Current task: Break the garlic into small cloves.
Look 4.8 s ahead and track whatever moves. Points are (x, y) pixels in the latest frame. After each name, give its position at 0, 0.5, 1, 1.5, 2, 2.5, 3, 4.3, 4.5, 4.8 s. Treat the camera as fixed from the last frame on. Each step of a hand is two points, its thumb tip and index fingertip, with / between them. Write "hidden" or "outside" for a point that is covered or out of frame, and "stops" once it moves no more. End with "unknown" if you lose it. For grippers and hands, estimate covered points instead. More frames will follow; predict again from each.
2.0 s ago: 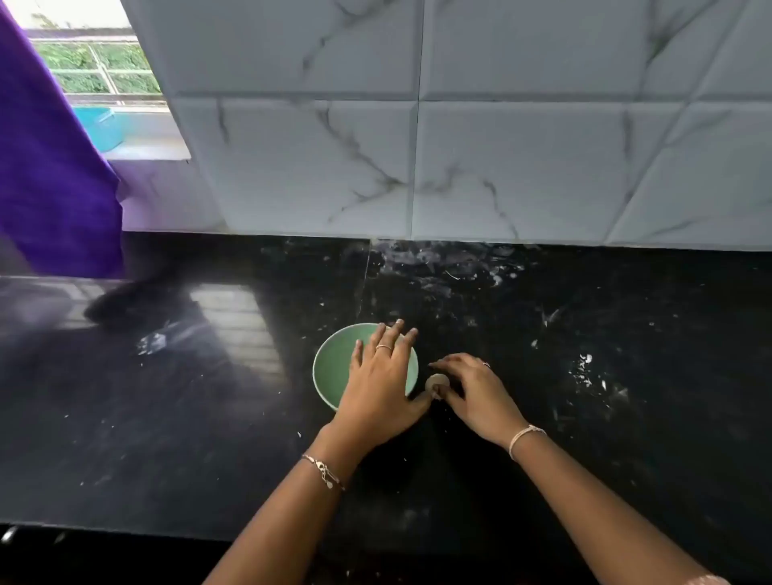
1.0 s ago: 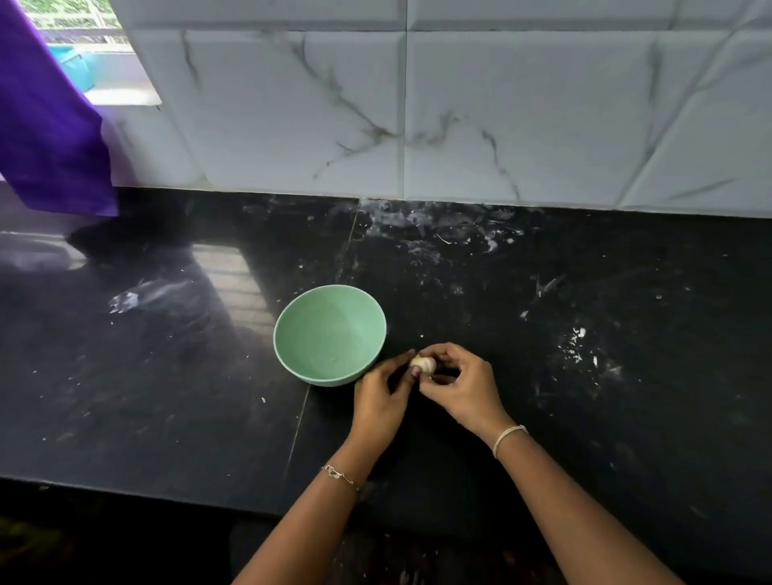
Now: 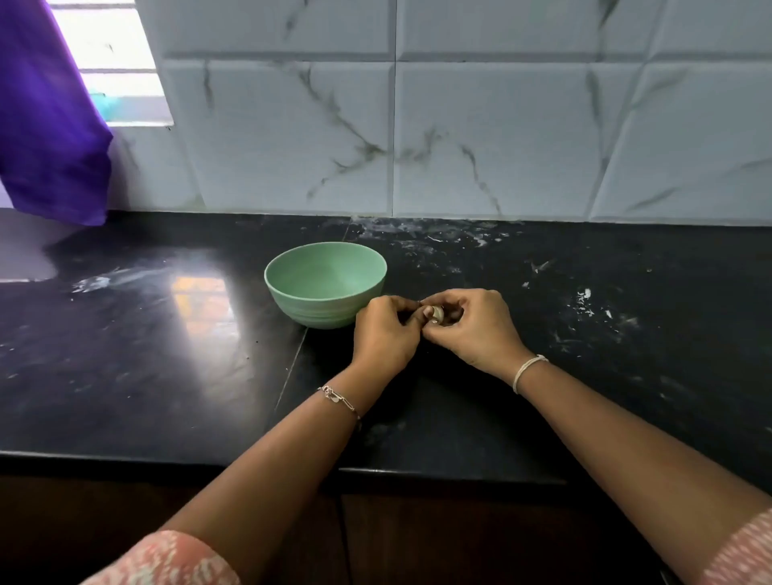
white garlic bulb: (434, 314) (437, 311) (438, 311) (436, 310) (435, 310) (435, 310) (446, 309) (436, 305) (428, 297) (428, 301)
right hand: (425, 326)/(419, 308) (430, 322)/(426, 308) (434, 319)/(430, 300) (424, 319)/(426, 310) (423, 321)/(423, 311) (423, 322)/(425, 310) (432, 310)/(430, 304) (443, 282)/(428, 285) (413, 299)/(413, 290) (430, 299)/(418, 287)

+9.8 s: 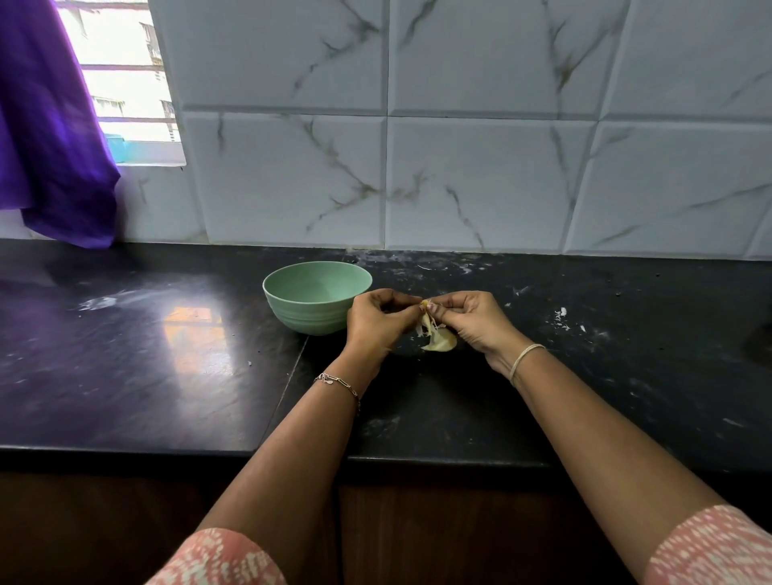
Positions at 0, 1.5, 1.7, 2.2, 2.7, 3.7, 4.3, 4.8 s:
white garlic bulb: (427, 310) (424, 303) (429, 301) (423, 302) (428, 307) (422, 309) (421, 307) (457, 317)
left hand: (424, 309)/(422, 304) (418, 312)/(423, 304) (424, 310)/(431, 302) (421, 313)/(418, 304) (423, 317)/(421, 307) (425, 307)/(422, 316) (415, 299)/(414, 305) (391, 317)/(407, 296)
right hand: (427, 311)/(423, 307) (420, 311)/(424, 301) (419, 308)/(431, 301) (425, 308)/(425, 301) (420, 321)/(429, 309) (423, 321)/(428, 313) (425, 301)/(420, 303) (470, 313)/(487, 311)

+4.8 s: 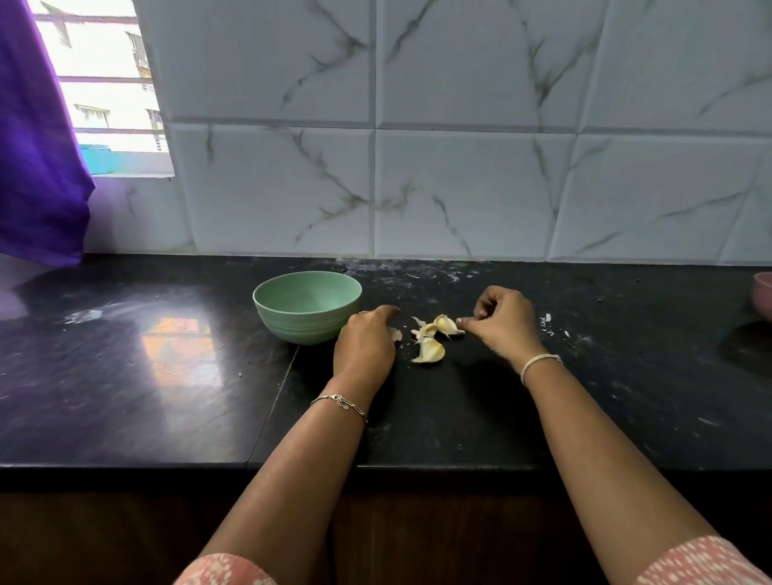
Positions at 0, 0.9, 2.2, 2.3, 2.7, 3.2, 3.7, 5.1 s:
white garlic bulb: (445, 324) (414, 325) (414, 322) (414, 323) (416, 324) (444, 325) (444, 325) (426, 297)
left hand: (381, 326)/(396, 305) (413, 330)/(409, 330) (413, 319)/(411, 320) (412, 321)/(410, 320) (401, 317)/(399, 317) (400, 322)/(403, 318) (376, 328)/(383, 315) (425, 296)/(418, 295)
right hand: (458, 320)/(474, 318) (411, 331)/(410, 331) (416, 323)/(414, 316) (416, 326)/(415, 317) (419, 321)/(416, 314) (449, 297)/(456, 307) (478, 299)/(466, 306) (425, 292)/(417, 300)

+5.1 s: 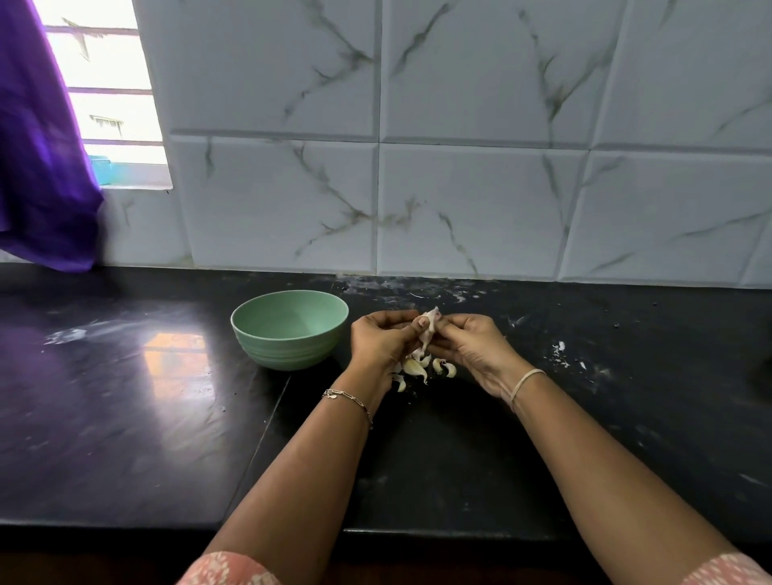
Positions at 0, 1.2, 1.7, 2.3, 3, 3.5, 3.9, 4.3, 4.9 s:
white garlic bulb: (429, 323) (433, 327) (432, 317) (435, 322) (432, 324) (433, 327) (410, 314) (423, 318) (426, 319)
left hand: (428, 323)/(421, 321) (422, 329)/(425, 327) (422, 316)/(422, 315) (433, 332)/(431, 324) (426, 329)/(430, 321) (436, 332)/(435, 326) (412, 314)/(410, 307) (426, 318)/(424, 315) (428, 323)/(428, 320)
right hand: (429, 318)/(420, 327) (419, 338)/(429, 330) (425, 324)/(427, 318) (433, 325)/(438, 324) (447, 324)/(436, 310) (447, 323)/(437, 311) (478, 323)/(462, 326) (452, 337)/(446, 333) (428, 326)/(421, 326)

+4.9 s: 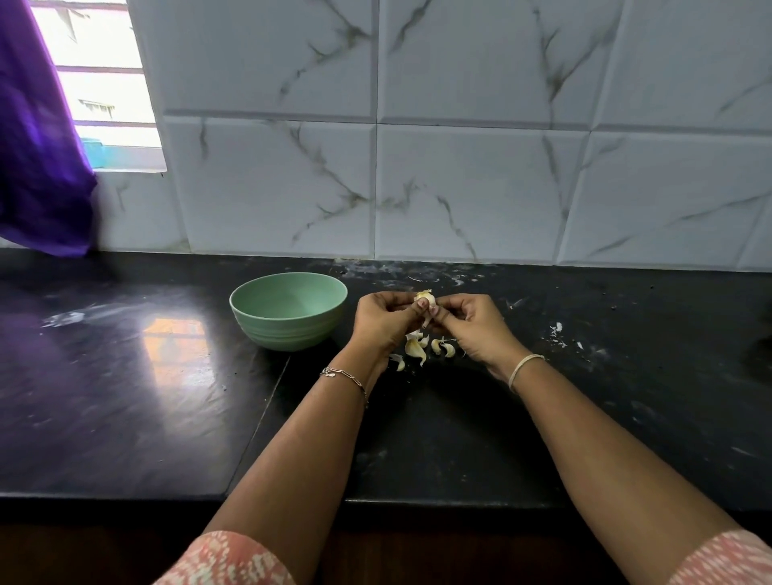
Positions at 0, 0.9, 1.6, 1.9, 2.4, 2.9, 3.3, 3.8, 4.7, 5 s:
white garlic bulb: (425, 300) (437, 301) (438, 306) (424, 302) (427, 298) (433, 301) (435, 298) (437, 296) (441, 299) (438, 305)
left hand: (427, 303)/(427, 301) (432, 308)/(436, 298) (429, 309)/(434, 295) (428, 302)/(419, 295) (433, 300)/(426, 301) (435, 305)/(433, 301) (434, 299)/(432, 295) (441, 298)/(441, 295) (436, 301)/(437, 296) (424, 309)/(428, 290)
right hand: (426, 307)/(420, 307) (427, 312)/(430, 312) (439, 318)/(437, 310) (453, 317)/(453, 315) (434, 307)/(433, 298) (436, 308)/(437, 295) (435, 308)/(440, 295) (441, 299)/(443, 297) (440, 302)/(440, 299) (439, 307)/(431, 305)

